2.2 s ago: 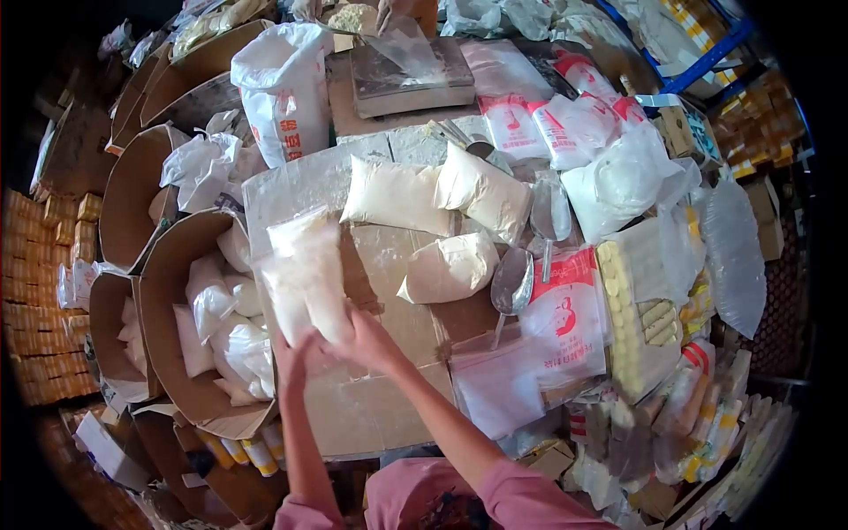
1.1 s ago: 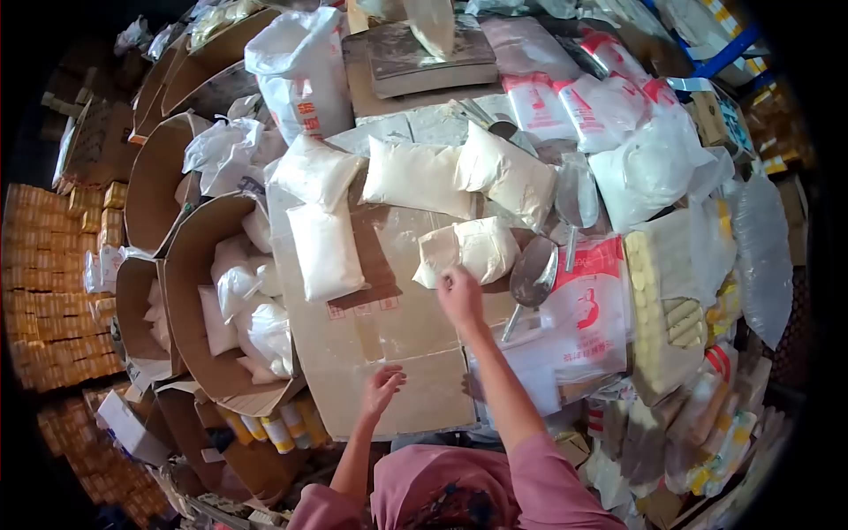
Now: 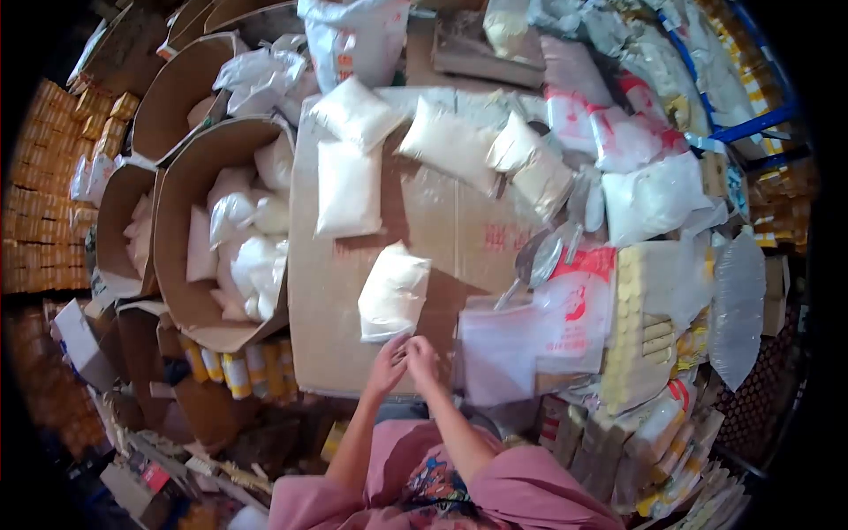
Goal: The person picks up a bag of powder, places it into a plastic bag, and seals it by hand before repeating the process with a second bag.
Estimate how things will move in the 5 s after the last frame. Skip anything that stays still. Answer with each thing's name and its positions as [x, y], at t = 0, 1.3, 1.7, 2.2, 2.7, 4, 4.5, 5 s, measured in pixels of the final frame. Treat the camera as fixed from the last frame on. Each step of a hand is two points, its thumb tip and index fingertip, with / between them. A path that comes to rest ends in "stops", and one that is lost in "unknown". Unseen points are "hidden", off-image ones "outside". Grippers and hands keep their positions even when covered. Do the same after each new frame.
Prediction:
clear zip bag with red seal line: [500, 354] [500, 354] [523, 360] [454, 469] outside [348, 511] [374, 492] [387, 510]
left hand: [411, 355]/[408, 335] [476, 375]/[475, 371] [489, 392]/[485, 387] [444, 497]/[449, 486] outside [371, 521]/[378, 511] [394, 510]/[398, 503] [399, 516]/[405, 523]
right hand: [410, 339]/[408, 344] [521, 342]/[519, 337] [540, 370]/[542, 372] [455, 508]/[459, 502] outside outside/[388, 514] [401, 518]/[410, 513] [410, 520]/[416, 519]

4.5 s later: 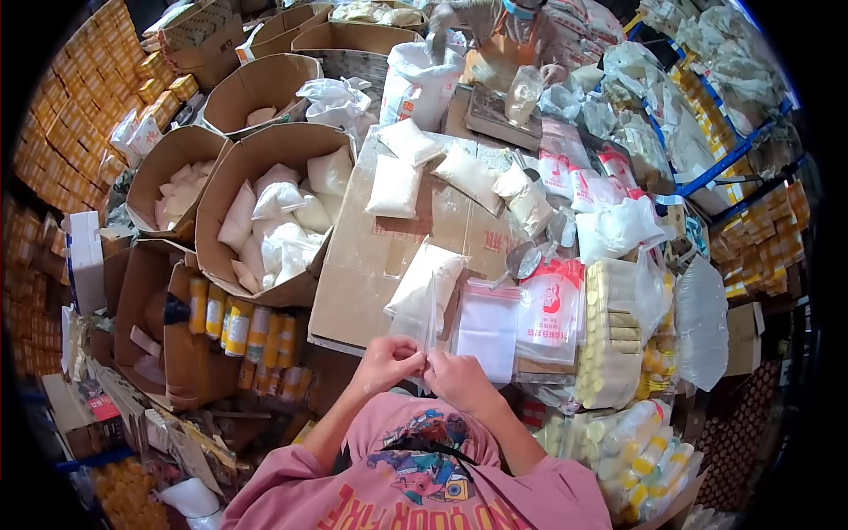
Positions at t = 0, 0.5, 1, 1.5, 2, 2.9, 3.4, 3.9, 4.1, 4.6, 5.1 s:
clear zip bag with red seal line: [417, 311] [426, 326] [424, 316] [396, 327] [409, 341] [420, 358] [442, 344] [476, 371] [502, 366] [444, 351] [414, 366]
left hand: [422, 354]/[423, 358] [428, 355]/[430, 371] [426, 358]/[418, 373] [411, 360]/[410, 377] [384, 350]/[377, 363] [377, 362]/[367, 366] [423, 347]/[413, 368] [436, 376]/[438, 358] [459, 371]/[456, 368] [406, 315]/[421, 320] [401, 352]/[401, 348]
right hand: [426, 368]/[434, 364] [440, 353]/[441, 366] [421, 367]/[424, 357] [417, 364]/[425, 370] [453, 352]/[462, 354] [461, 357]/[458, 354] [436, 392]/[440, 380] [501, 356]/[488, 353] [530, 328]/[524, 332] [451, 340]/[448, 345] [432, 332]/[432, 332]

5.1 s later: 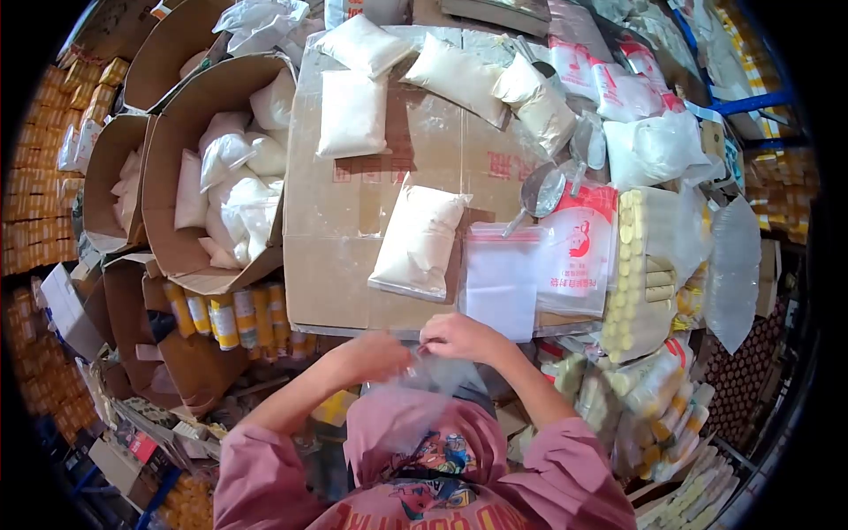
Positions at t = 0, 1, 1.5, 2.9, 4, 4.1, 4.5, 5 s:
bag of white powder: [419, 240] [419, 240] [419, 240] [419, 240] [420, 233] [421, 229] [422, 238] [417, 260]
clear zip bag with red seal line: [411, 395] [401, 308] [400, 308] [380, 290] [394, 295] [401, 293] [423, 271] [413, 272]
left hand: [391, 376]/[391, 368] [375, 288]/[370, 284] [372, 286]/[369, 282] [358, 254]/[358, 259] [362, 263]/[364, 263] [370, 265]/[372, 267] [382, 224]/[390, 233] [395, 231]/[390, 243]
right hand: [428, 352]/[428, 349] [431, 294]/[432, 289] [427, 290]/[431, 292] [412, 286]/[416, 286] [419, 282]/[427, 284] [430, 281]/[440, 283] [460, 239]/[466, 240] [457, 275]/[461, 275]

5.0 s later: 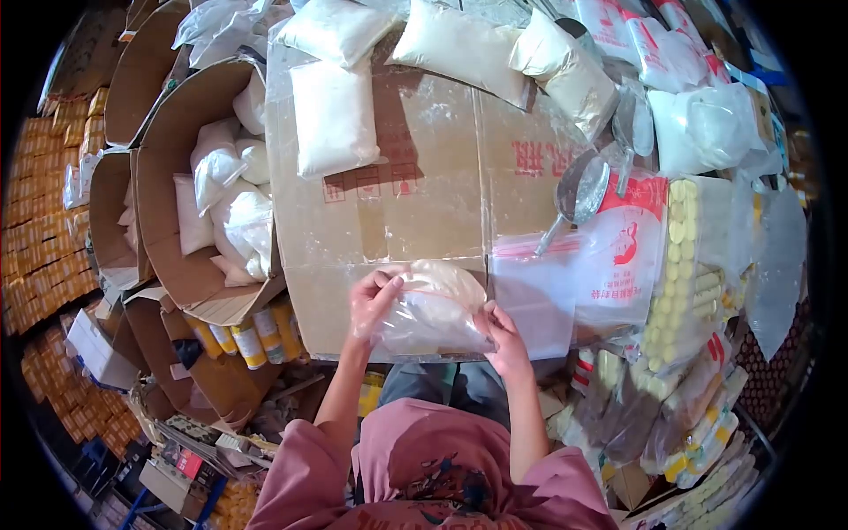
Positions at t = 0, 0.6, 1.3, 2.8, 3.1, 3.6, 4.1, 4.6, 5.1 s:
bag of white powder: [431, 302] [418, 335] [447, 322] [421, 327] [437, 302] [454, 276] [417, 286] [392, 282] [407, 283]
clear zip bag with red seal line: [424, 325] [408, 382] [442, 353] [422, 371] [438, 344] [477, 317] [417, 330] [370, 321] [395, 333]
left hand: [397, 278]/[393, 293] [371, 337]/[366, 360] [432, 292]/[425, 319] [402, 341]/[400, 337] [413, 321]/[410, 314] [423, 281]/[427, 283] [379, 284]/[381, 284] [365, 267]/[362, 267] [394, 277]/[392, 266]
right hand: [479, 319]/[484, 319] [447, 379]/[452, 377] [487, 342]/[487, 345] [449, 356]/[450, 350] [476, 324]/[472, 316] [487, 302]/[484, 286] [446, 292]/[443, 300] [434, 291]/[433, 292] [433, 282]/[433, 270]

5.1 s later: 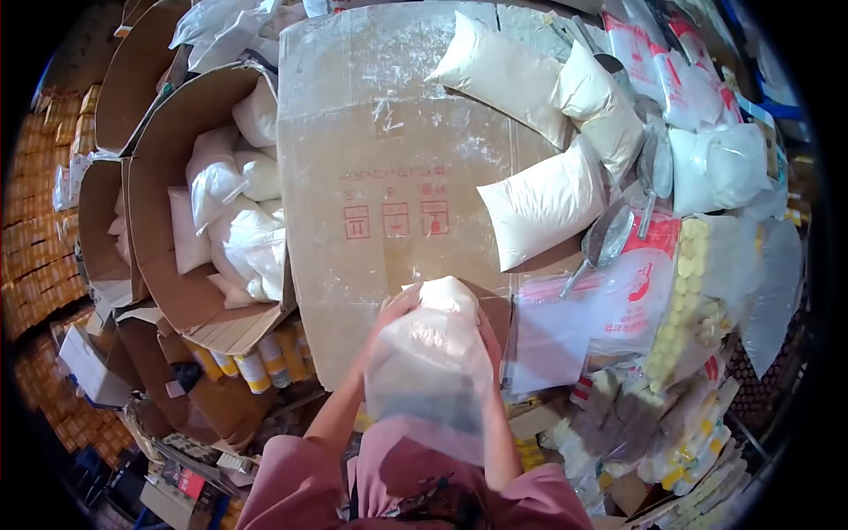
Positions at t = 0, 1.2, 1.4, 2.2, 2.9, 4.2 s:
bag of white powder: [433, 323] [498, 381] [499, 509] outside [463, 460] [458, 416]
clear zip bag with red seal line: [428, 379] [546, 381] outside outside [463, 462] [458, 422]
left hand: [424, 321]/[421, 309] [446, 403]/[442, 405] [435, 520]/outside outside [400, 491]/[413, 489] [413, 442]/[414, 439]
right hand: [468, 330]/[466, 317] [514, 371]/[515, 341] [548, 490]/[549, 487] outside [525, 453]/[520, 448] [502, 433]/[501, 429]

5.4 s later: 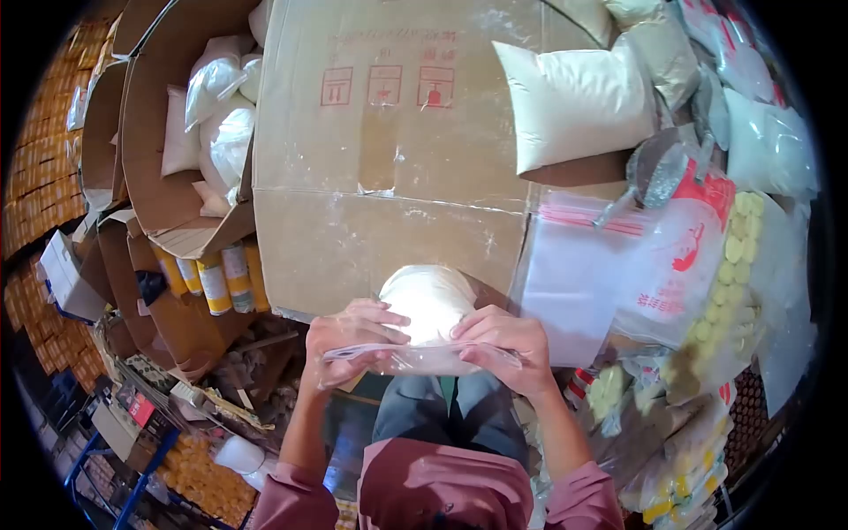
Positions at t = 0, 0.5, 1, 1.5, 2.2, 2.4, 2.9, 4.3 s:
bag of white powder: [427, 311] [411, 309] [403, 304] [401, 296] [393, 302] [385, 302] [394, 309] [368, 295]
clear zip bag with red seal line: [427, 334] [411, 326] [405, 333] [402, 312] [395, 311] [385, 316] [394, 321] [369, 304]
left hand: [393, 353]/[394, 343] [363, 319]/[371, 309] [392, 358]/[391, 333] [394, 326]/[389, 308] [334, 292]/[366, 303] [340, 310]/[378, 319] [363, 315]/[369, 309] [355, 306]/[357, 303]
right hand: [462, 359]/[462, 352] [453, 320]/[450, 324] [421, 362]/[418, 339] [424, 323]/[425, 305] [444, 329]/[455, 311] [419, 362]/[428, 318] [403, 344]/[410, 319] [374, 317]/[377, 312]

